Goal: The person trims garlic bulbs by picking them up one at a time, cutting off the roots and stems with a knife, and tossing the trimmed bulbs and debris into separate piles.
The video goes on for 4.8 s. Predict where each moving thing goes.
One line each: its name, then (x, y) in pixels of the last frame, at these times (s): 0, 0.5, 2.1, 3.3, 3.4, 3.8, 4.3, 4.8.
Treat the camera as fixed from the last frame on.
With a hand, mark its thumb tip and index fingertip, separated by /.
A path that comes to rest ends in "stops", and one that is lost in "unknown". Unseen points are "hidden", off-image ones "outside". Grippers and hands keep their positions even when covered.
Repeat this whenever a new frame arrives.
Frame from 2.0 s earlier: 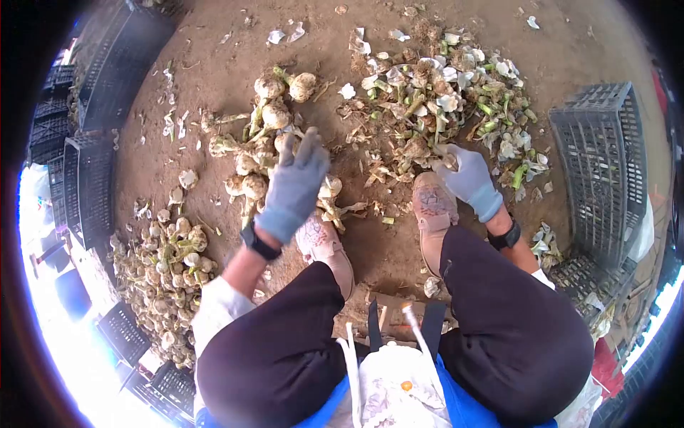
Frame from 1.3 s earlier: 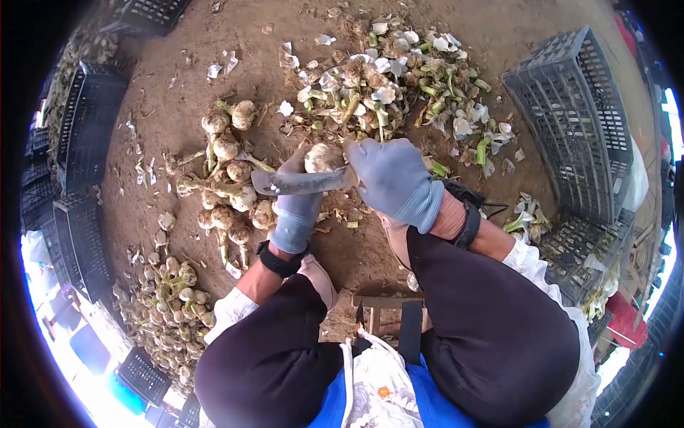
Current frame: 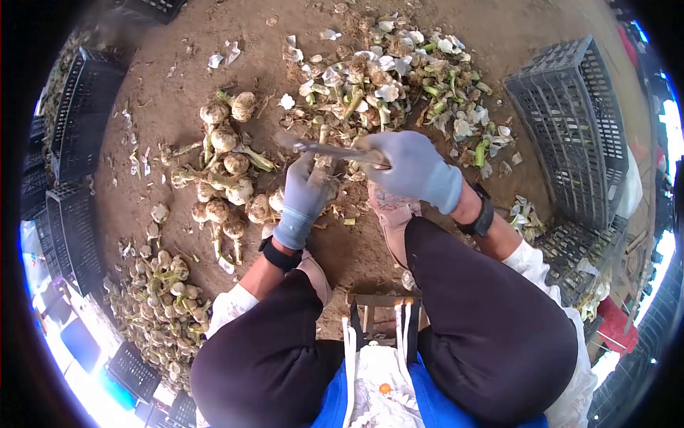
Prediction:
knife with curved blade: (337, 152) (420, 148) (370, 141) (352, 145) (403, 164) (404, 127) (395, 150) (307, 174)
garlic bulb with stem: (324, 184) (159, 289) hidden hidden hidden hidden hidden hidden
garlic bulb with stem: (283, 199) (283, 199) (336, 192) (334, 171) (301, 164) hidden hidden hidden
large white garlic bulb with stem: (239, 190) (239, 190) (239, 190) (239, 190) (239, 190) (239, 190) (231, 190) (307, 150)
left hand: (327, 155)/(335, 150) (161, 277)/(153, 268) (336, 183)/(342, 172) (336, 162)/(333, 148) (304, 153)/(302, 145) (184, 241)/(166, 216) (228, 194)/(232, 172) (308, 179)/(312, 153)
right hand: (366, 160)/(367, 148) (412, 161)/(414, 154) (395, 155)/(396, 149) (383, 169)/(384, 153) (414, 173)/(411, 157) (405, 158)/(404, 147) (391, 167)/(392, 151) (353, 180)/(345, 147)

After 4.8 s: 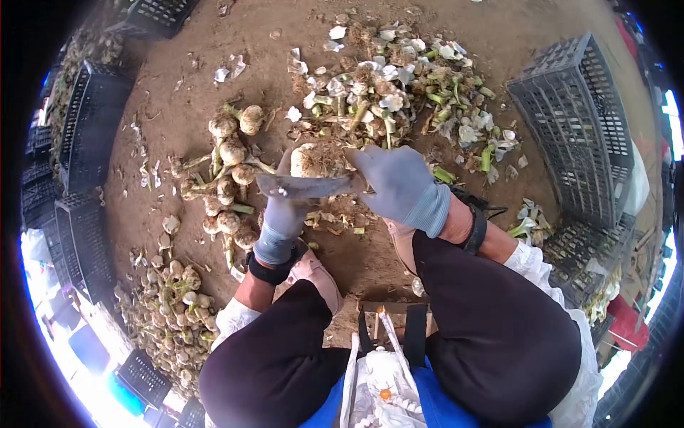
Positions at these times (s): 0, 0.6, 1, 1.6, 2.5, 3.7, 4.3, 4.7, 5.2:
knife with curved blade: (315, 186) (329, 214) (438, 147) (385, 164) (401, 163) (323, 196) (379, 140) (364, 145) (434, 171)
large white garlic bulb with stem: (314, 163) (346, 187) (346, 190) (325, 183) hidden hidden hidden hidden hidden
garlic bulb with stem: (270, 221) (270, 221) (270, 221) (270, 221) (270, 221) (335, 176) (363, 187) (342, 184) (281, 173)
left hand: (317, 191)/(320, 166) (348, 203)/(339, 173) (347, 196)/(355, 177) (317, 161)/(328, 159) (243, 257)/(235, 246) (341, 191)/(347, 175) (359, 188)/(353, 166) (338, 170)/(341, 156) (285, 181)/(283, 167)
right hand: (360, 191)/(351, 159) (384, 186)/(379, 169) (435, 149)/(432, 145) (372, 179)/(371, 165) (396, 171)/(395, 157) (372, 189)/(372, 176) (390, 174)/(386, 172) (361, 175)/(361, 179) (429, 181)/(431, 173)

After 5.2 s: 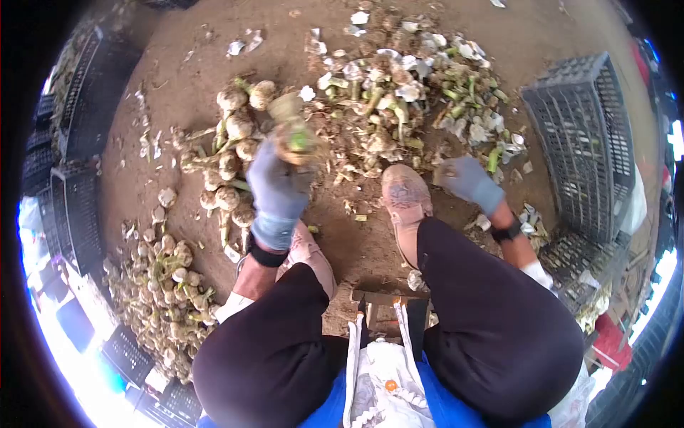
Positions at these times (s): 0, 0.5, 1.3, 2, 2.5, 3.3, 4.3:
knife with curved blade: (442, 166) (425, 144) (331, 167) (369, 132) (370, 141) (423, 149) (345, 180)
garlic bulb with stem: (244, 214) (244, 214) (344, 149) (357, 168) (341, 162) hidden hidden
garlic bulb with thick green stem: (227, 198) (227, 198) (227, 198) (227, 198) (227, 198) (221, 216) (345, 164)
left hand: (296, 157)/(296, 143) (223, 237)/(215, 231) (339, 165)/(346, 148) (356, 163)/(363, 150) (346, 154)/(343, 154) (214, 225)/(200, 222) (343, 187)/(358, 177)
right hand: (437, 174)/(439, 167) (417, 155)/(420, 147) (380, 171)/(381, 148) (381, 168)/(376, 159) (386, 158)/(386, 145) (415, 160)/(419, 145) (391, 173)/(388, 154)

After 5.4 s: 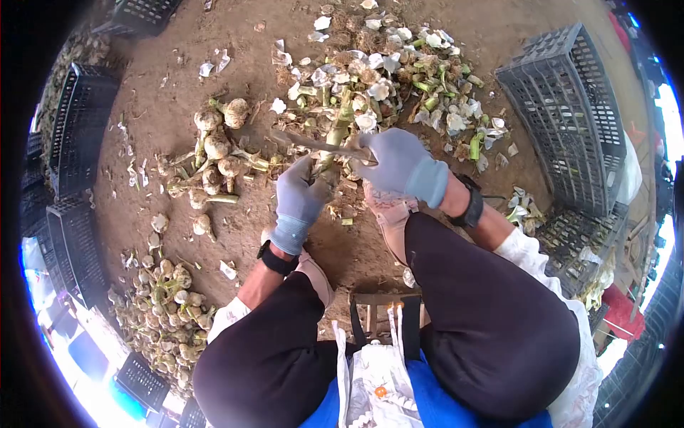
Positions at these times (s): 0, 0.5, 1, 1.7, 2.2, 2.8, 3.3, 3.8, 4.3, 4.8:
knife with curved blade: (326, 148) (325, 152) (360, 95) (364, 171) (403, 113) (293, 185) (296, 192) (425, 144) (339, 126) (411, 154)
garlic bulb with thick green stem: (318, 184) (307, 186) (338, 220) (289, 168) (168, 348) hidden hidden hidden hidden hidden
small garlic bulb with stem: (201, 225) (201, 225) (201, 225) (201, 225) (201, 225) (242, 198) (311, 171) (314, 190) (325, 178) (276, 190)
left hand: (327, 169)/(323, 167) (319, 172)/(308, 172) (345, 204)/(347, 184) (303, 163)/(289, 150) (181, 318)/(170, 328) (248, 211)/(252, 194) (317, 177)/(323, 168) (330, 189)/(333, 176) (330, 170)/(329, 152) (276, 190)/(277, 174)
right hand: (360, 166)/(364, 153) (350, 171)/(354, 155) (345, 143)/(341, 147) (372, 188)/(381, 187) (393, 152)/(392, 145) (325, 191)/(322, 167) (348, 190)/(344, 166) (413, 154)/(409, 144) (340, 161)/(332, 158) (406, 164)/(406, 155)

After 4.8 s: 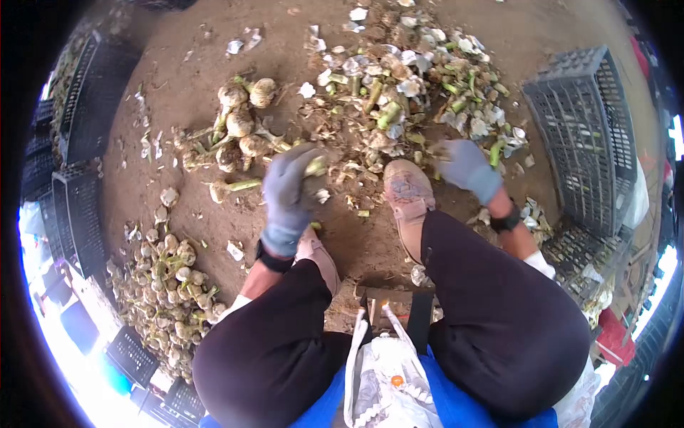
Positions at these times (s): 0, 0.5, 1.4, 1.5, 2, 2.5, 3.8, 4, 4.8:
knife with curved blade: (436, 153) (423, 146) (332, 171) (339, 176) (457, 131) (359, 128) (409, 156) (374, 148) (336, 183)
garlic bulb with green stem: (218, 192) (221, 186) (347, 152) (354, 156) (351, 170) (349, 169) hidden hidden hidden
dirt-covered garlic bulb with stem: (229, 156) (229, 156) (229, 156) (229, 156) (229, 156) (229, 156) (230, 160) (283, 143) (347, 163)
left hand: (302, 173)/(305, 156) (225, 198)/(231, 194) (347, 170)/(350, 149) (354, 172)/(356, 151) (355, 179)/(355, 158) (348, 148)/(356, 140) (246, 160)/(226, 143) (275, 144)/(286, 133) (357, 185)/(359, 165)
right hand: (430, 162)/(430, 154) (414, 157)/(417, 141) (381, 172)/(383, 157) (388, 172)/(389, 159) (439, 155)/(441, 146) (363, 165)/(364, 169) (402, 167)/(403, 148) (371, 163)/(369, 138) (392, 184)/(388, 160)

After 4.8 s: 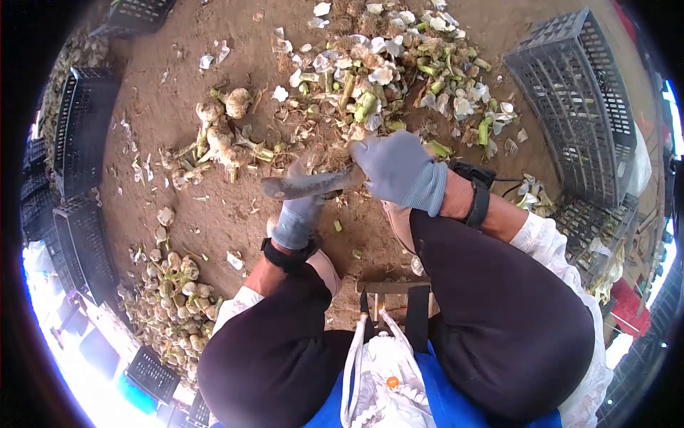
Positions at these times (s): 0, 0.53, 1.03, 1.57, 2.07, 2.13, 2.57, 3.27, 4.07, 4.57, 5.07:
knife with curved blade: (314, 184) (428, 133) (339, 117) (399, 130) (419, 138) (417, 140) (411, 144) (320, 169) (433, 111) (347, 115) (413, 140)
dirt-covered garlic bulb with stem: (324, 163) (325, 162) (326, 163) (301, 160) hidden hidden hidden hidden hidden hidden hidden
dirt-covered garlic bulb with stem: (181, 179) (181, 179) (181, 179) (181, 179) (181, 179) (181, 179) (185, 196) (327, 150) (329, 174) (337, 165) (295, 163)
left hand: (336, 184)/(337, 163) (335, 160)/(328, 137) (321, 147)/(322, 134) (316, 148)/(309, 140) (175, 229)/(155, 221) (187, 188)/(167, 169) (183, 192)/(175, 182) (332, 179)/(347, 166) (333, 178)/(327, 159) (335, 145)/(338, 134) (296, 159)/(293, 149)
right hand: (371, 178)/(364, 154) (421, 136)/(426, 122) (341, 161)/(344, 157) (411, 150)/(414, 140) (417, 149)/(421, 135) (407, 148)/(416, 132) (403, 154)/(404, 137) (367, 176)/(368, 156) (420, 123)/(412, 115) (351, 148)/(356, 165) (409, 151)/(412, 143)

